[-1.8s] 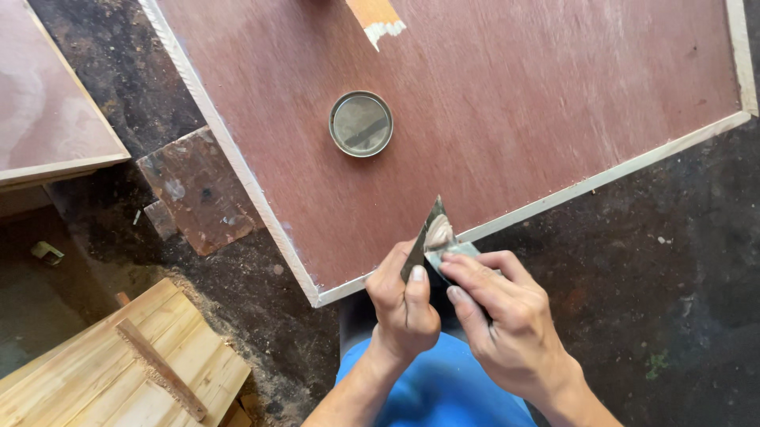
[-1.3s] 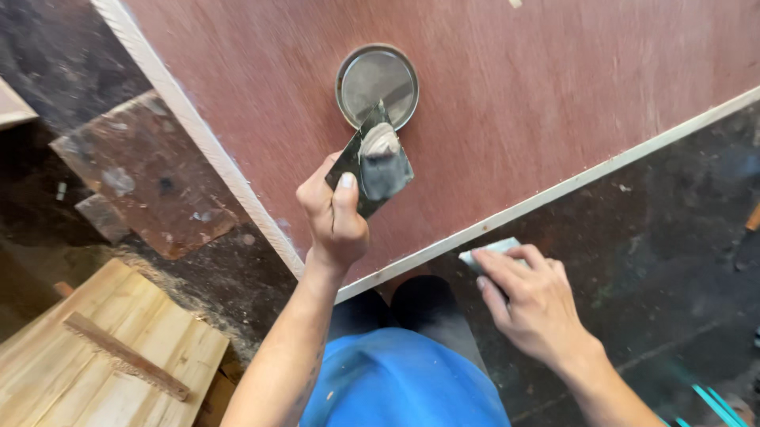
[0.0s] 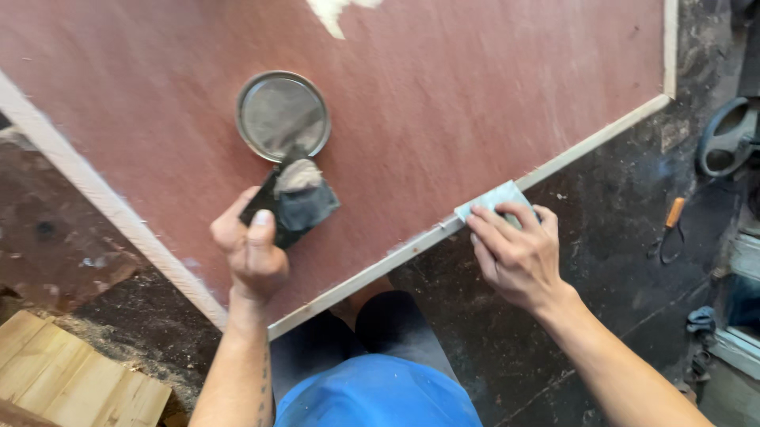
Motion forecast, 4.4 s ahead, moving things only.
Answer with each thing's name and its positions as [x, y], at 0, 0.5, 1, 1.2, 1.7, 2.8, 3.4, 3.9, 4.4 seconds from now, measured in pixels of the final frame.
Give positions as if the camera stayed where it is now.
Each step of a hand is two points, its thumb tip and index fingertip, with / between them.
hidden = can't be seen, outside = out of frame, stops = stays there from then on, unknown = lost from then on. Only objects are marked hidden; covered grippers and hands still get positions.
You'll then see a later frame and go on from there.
metal scraper with a blob of putty: [291, 198] [266, 201] [330, 220] [326, 210] [306, 213] [339, 218] [448, 174] [549, 155] [530, 164]
plain metal scraper: [495, 208] [515, 194] [470, 219] [433, 242] [406, 257] [515, 196] [528, 193] [647, 145] [535, 217]
left hand: [265, 210]/[285, 196] [234, 222]/[232, 207] [293, 229]/[321, 213] [280, 211]/[313, 196] [260, 217]/[297, 203] [299, 224]/[329, 203] [411, 186]/[433, 145] [533, 165]/[547, 129] [508, 163]/[518, 138]
right hand: [477, 236]/[471, 219] [495, 225]/[490, 204] [450, 256]/[443, 229] [409, 283]/[403, 251] [383, 294]/[377, 263] [491, 230]/[485, 205] [508, 228]/[504, 203] [633, 191]/[641, 159] [546, 241]/[533, 219]

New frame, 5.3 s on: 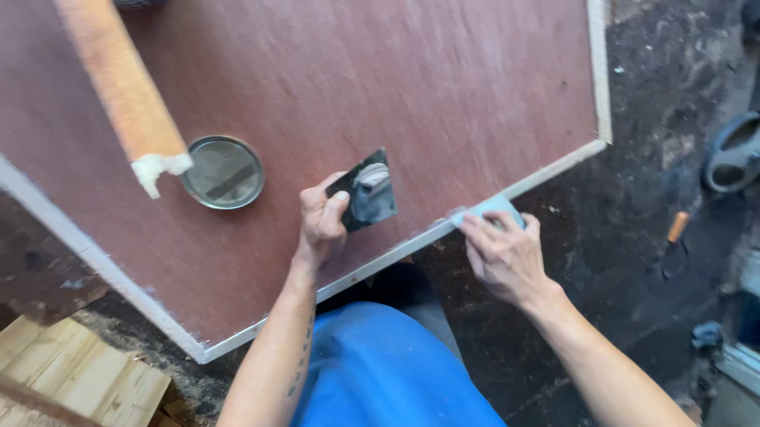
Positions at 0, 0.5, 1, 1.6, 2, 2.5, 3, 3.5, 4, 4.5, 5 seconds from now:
metal scraper with a blob of putty: [363, 192] [359, 189] [329, 185] [359, 180] [342, 198] [347, 199] [362, 193] [364, 197] [368, 189] [385, 183] [348, 196]
plain metal scraper: [489, 216] [531, 191] [568, 161] [604, 158] [614, 145] [596, 149] [567, 175] [562, 168] [530, 196] [474, 212] [464, 214]
left hand: [343, 194]/[360, 180] [341, 194]/[356, 183] [302, 205]/[307, 176] [329, 190]/[341, 161] [315, 196]/[339, 189] [321, 185]/[346, 173] [328, 183]/[347, 172] [332, 185]/[352, 175] [339, 175]/[362, 163] [353, 175]/[378, 157] [312, 201]/[336, 174]
right hand: [469, 241]/[461, 219] [509, 225]/[502, 203] [548, 199]/[542, 176] [578, 183]/[575, 163] [589, 177]/[584, 156] [578, 181]/[570, 162] [543, 202]/[537, 182] [545, 200]/[540, 172] [522, 224]/[511, 200] [466, 246]/[452, 222] [455, 254]/[438, 223]

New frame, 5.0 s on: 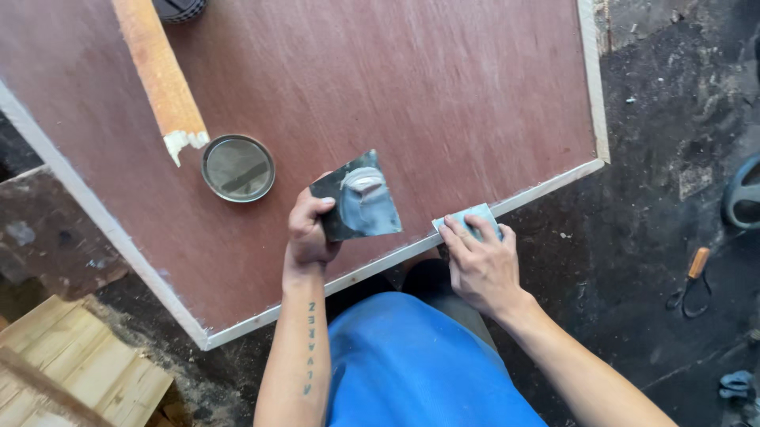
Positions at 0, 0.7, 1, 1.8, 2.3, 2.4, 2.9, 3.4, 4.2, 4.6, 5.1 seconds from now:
metal scraper with a blob of putty: [356, 199] [454, 220] [557, 234] [724, 199] outside outside outside outside outside [580, 197] [541, 248]
plain metal scraper: [467, 224] [571, 263] [618, 282] outside outside outside outside outside outside outside [671, 121]
left hand: [323, 201]/[346, 178] [429, 214]/[442, 205] [535, 230]/[549, 229] [705, 186]/[717, 178] outside outside outside outside outside [591, 225]/[575, 224] [551, 271]/[535, 267]
right hand: [457, 263]/[442, 232] [594, 274]/[577, 221] [617, 305]/[621, 255] outside outside outside outside outside outside outside [677, 126]/[649, 125]

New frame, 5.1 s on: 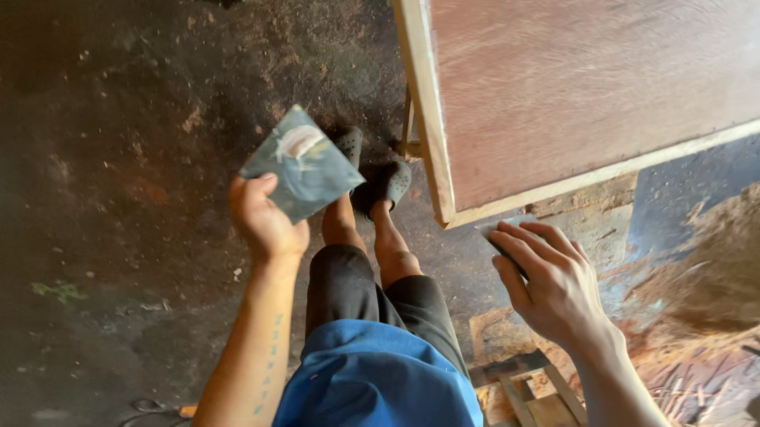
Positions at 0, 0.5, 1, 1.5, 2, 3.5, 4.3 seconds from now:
metal scraper with a blob of putty: [300, 165] [311, 202] [321, 188] [341, 200] [370, 236] [337, 193] [361, 180]
plain metal scraper: [503, 249] [496, 214] [528, 204] [552, 196] [563, 180] [499, 228] [568, 196]
left hand: [264, 179]/[266, 160] [282, 216]/[281, 206] [287, 205]/[294, 183] [305, 213]/[315, 196] [339, 252]/[344, 228] [297, 206]/[309, 181] [318, 189]/[334, 161]
right hand: [497, 257]/[496, 232] [473, 236]/[472, 214] [510, 228]/[509, 211] [538, 214]/[538, 200] [560, 192]/[553, 188] [488, 236]/[484, 226] [548, 206]/[541, 198]

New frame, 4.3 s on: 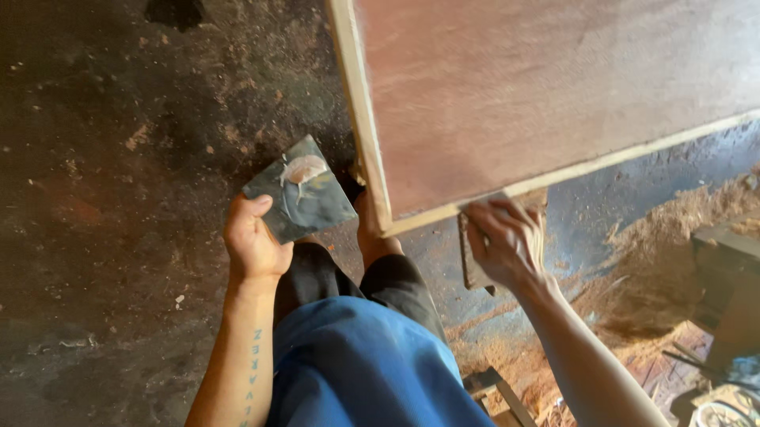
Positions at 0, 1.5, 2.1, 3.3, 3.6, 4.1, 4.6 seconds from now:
metal scraper with a blob of putty: [300, 190] [335, 328] [321, 217] [356, 90] [362, 88] [362, 87] [334, 100]
plain metal scraper: [487, 205] [374, 328] [404, 322] [508, 191] [506, 202] [531, 186] [558, 170]
left hand: [257, 198]/[274, 172] [311, 358]/[339, 304] [281, 240]/[307, 228] [332, 109]/[338, 95] [338, 108]/[346, 90] [341, 100]/[350, 87] [312, 127]/[314, 112]
right hand: [471, 214]/[466, 208] [372, 351]/[368, 325] [406, 330]/[391, 313] [482, 212]/[481, 191] [480, 225]/[476, 209] [509, 204]/[501, 192] [538, 186]/[533, 176]

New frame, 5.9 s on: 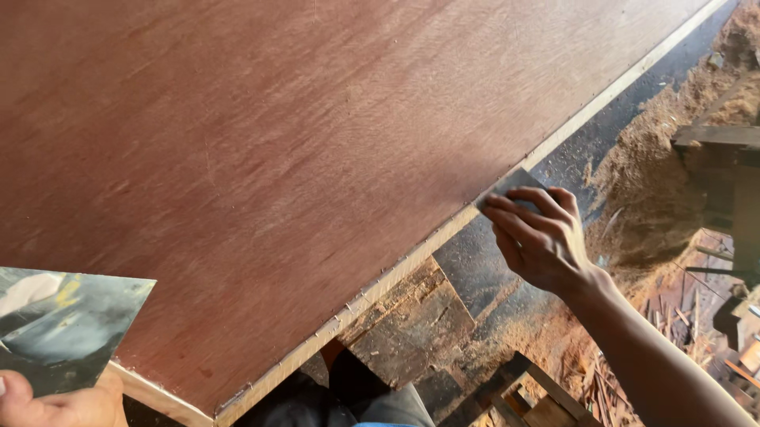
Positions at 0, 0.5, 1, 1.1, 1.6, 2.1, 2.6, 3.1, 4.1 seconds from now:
metal scraper with a blob of putty: [59, 326] [59, 320] [79, 312] [104, 299] [91, 302] [104, 292] [99, 294] [101, 284] [84, 277]
plain metal scraper: [513, 193] [511, 204] [443, 236] [440, 264] [365, 302] [347, 315] [315, 347] [272, 378] [451, 322]
left hand: [69, 337]/[28, 351] [77, 352]/[18, 355] [28, 355]/[20, 330] [60, 344]/[39, 324] [52, 340]/[84, 307] [63, 329]/[105, 317] [58, 332]/[99, 298] [73, 317]/[113, 307] [43, 321]/[84, 297]
right hand: [495, 218]/[483, 206] [492, 231]/[483, 217] [428, 265]/[420, 248] [421, 296]/[411, 279] [346, 333]/[339, 316] [323, 347]/[321, 330] [292, 378]/[287, 362] [242, 422]/[242, 401] [442, 336]/[437, 317]

